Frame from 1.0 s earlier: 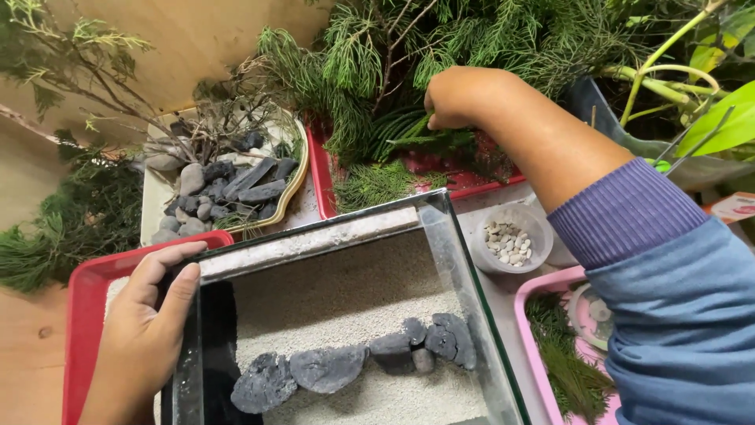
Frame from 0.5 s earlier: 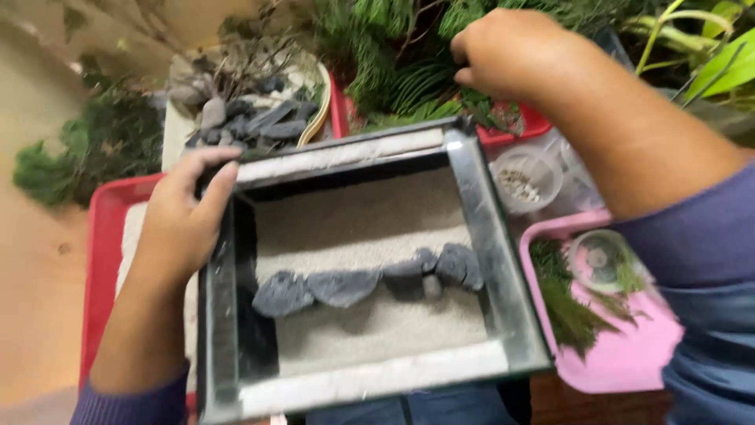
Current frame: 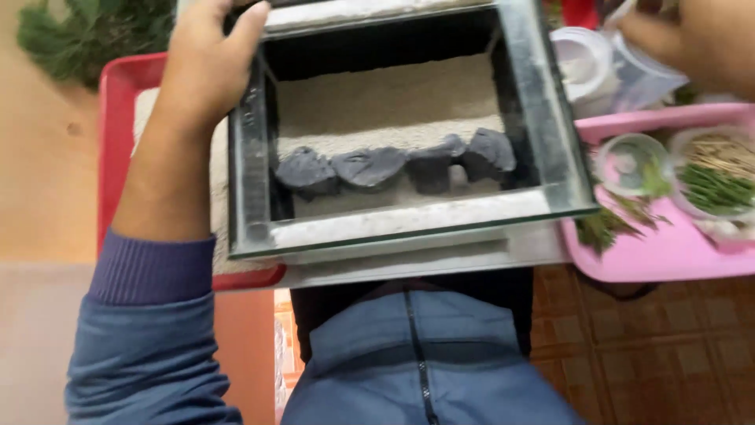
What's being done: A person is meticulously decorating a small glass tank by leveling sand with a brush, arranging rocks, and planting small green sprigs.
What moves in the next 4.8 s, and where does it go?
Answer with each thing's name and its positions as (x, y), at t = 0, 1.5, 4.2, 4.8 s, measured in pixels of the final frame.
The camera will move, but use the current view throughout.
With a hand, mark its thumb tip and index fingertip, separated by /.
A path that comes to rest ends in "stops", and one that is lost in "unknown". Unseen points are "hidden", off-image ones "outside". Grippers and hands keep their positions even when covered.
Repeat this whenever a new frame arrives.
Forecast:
small green sprig: hidden (301, 27) (284, 45) (282, 43)
left hand: (261, 8)/outside (223, 39)/outside (286, 43)/(274, 39) (288, 44)/(277, 42)
right hand: (620, 48)/(618, 41) (311, 54)/(295, 45) outside (539, 1)/outside

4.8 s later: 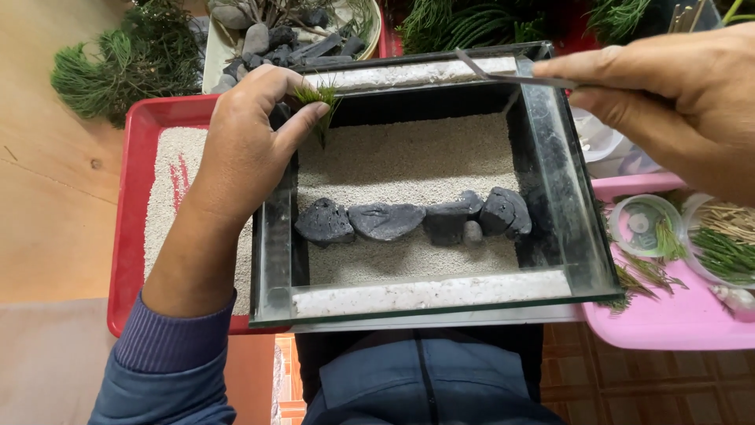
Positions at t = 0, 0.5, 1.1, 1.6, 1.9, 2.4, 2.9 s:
long metal tweezers: (566, 83) (537, 70) (487, 92) (471, 121) (470, 122) stops
left hand: (323, 105)/(312, 102) (323, 107)/(312, 103) (319, 103)/(305, 94) (315, 102)/(302, 91) (315, 105)/(305, 94) (313, 104)/(299, 96) (313, 105)/(295, 98)
right hand: (576, 91)/(541, 66) (555, 84)/(516, 61) (422, 131)/(431, 142) (415, 144)/(426, 148) (405, 137)/(424, 148) stops

